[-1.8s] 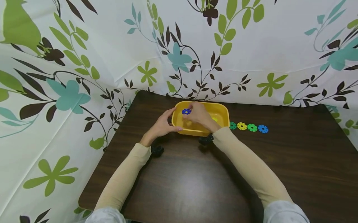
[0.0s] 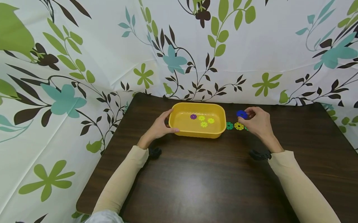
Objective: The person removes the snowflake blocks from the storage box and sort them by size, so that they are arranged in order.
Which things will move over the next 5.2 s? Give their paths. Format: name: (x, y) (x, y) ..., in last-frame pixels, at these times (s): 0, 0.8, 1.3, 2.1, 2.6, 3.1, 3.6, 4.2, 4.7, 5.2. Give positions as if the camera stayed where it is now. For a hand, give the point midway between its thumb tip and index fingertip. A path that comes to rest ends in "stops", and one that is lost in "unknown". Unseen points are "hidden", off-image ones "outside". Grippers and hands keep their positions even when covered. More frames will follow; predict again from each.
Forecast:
dark blue snowflake block: (242, 115) (271, 122) (272, 127) stops
right hand: (243, 116) (273, 123) (275, 128) (275, 129) (262, 118) (231, 116) (210, 115) (196, 114) (193, 120) (192, 120)

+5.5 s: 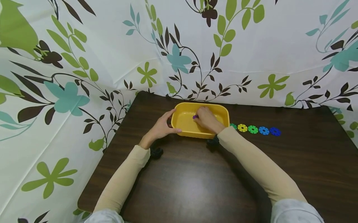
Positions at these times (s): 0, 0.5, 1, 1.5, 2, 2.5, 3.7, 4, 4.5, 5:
small purple snowflake block: (195, 117) (195, 118) (197, 117) (206, 116) (217, 116) (235, 118) (270, 125) (275, 126) (283, 129) (287, 131)
right hand: (195, 120) (197, 122) (197, 121) (204, 119) (217, 118) (235, 119) (271, 126) (276, 127) (286, 129) (289, 131)

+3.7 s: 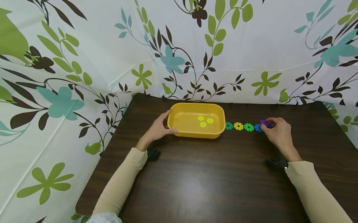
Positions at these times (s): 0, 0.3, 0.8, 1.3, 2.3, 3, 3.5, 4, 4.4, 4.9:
small purple snowflake block: (265, 123) (270, 123) (278, 125) (281, 127) hidden (280, 128) stops
right hand: (266, 124) (271, 124) (281, 126) (284, 128) (266, 117) (224, 112) (207, 115) (202, 121) stops

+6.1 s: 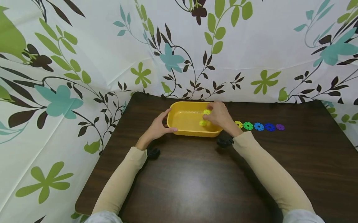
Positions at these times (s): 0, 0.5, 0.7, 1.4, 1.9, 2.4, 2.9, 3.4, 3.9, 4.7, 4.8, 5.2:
small lime-yellow snowflake block: (207, 112) (220, 111) (229, 111) (260, 114) (279, 118) (288, 124) (289, 126) stops
right hand: (205, 113) (220, 111) (229, 112) (261, 115) (281, 118) (291, 123) (293, 125) (295, 122) (273, 110) (212, 117) (208, 118) (201, 125)

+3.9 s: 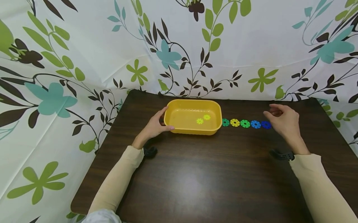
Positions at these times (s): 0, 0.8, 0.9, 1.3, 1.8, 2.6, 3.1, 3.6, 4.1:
right hand: (270, 108) (209, 115) (205, 116) (199, 123) (198, 125) (198, 125) (199, 125) (198, 122) (202, 118)

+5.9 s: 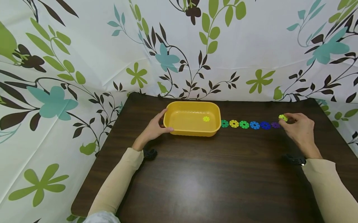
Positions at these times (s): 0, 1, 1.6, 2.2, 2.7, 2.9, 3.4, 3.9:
small lime-yellow snowflake block: (283, 118) (293, 124) stops
right hand: (286, 118) (298, 124) (301, 120) (277, 109) (241, 107) (229, 109) (206, 115) (205, 120)

